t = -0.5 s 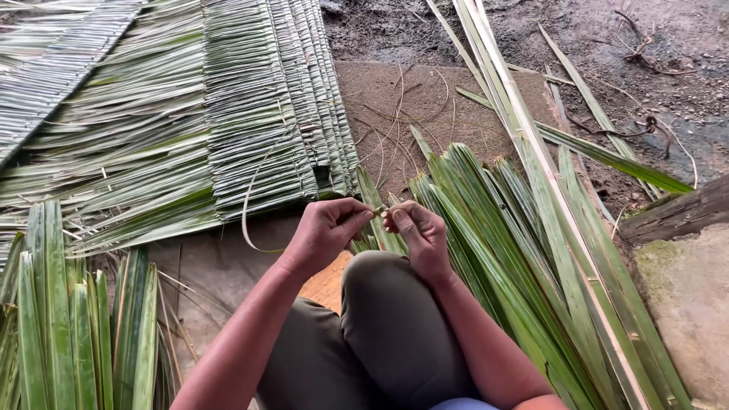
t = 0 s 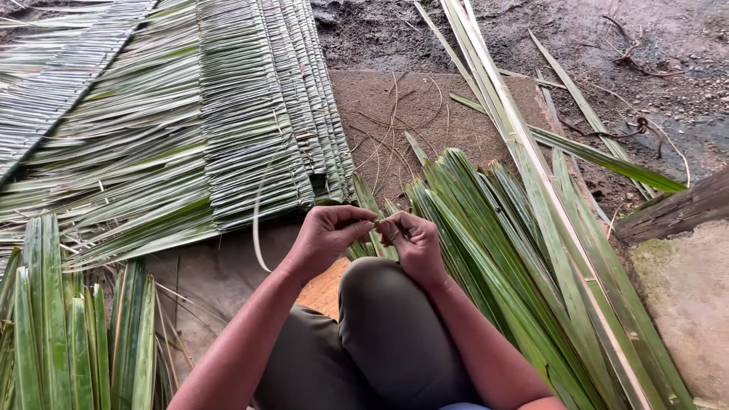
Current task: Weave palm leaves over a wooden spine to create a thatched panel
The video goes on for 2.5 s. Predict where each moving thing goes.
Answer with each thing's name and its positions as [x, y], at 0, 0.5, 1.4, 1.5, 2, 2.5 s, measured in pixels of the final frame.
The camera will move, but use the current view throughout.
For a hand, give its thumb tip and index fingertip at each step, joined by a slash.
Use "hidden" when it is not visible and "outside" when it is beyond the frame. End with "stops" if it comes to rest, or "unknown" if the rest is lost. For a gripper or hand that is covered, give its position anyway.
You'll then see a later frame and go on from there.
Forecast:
thin palm binding strip: [256, 241] [244, 243] [247, 247] [244, 245] [231, 236] [238, 251]
left hand: [370, 226]/[375, 219] [362, 222]/[366, 219] [367, 229]/[372, 227] [366, 232]/[371, 233] [372, 240]/[368, 243] [364, 244]/[361, 249]
right hand: [382, 221]/[379, 234] [382, 222]/[379, 232] [390, 212]/[384, 222] [391, 210]/[383, 217] [385, 223]/[383, 226] [375, 236]/[374, 232]

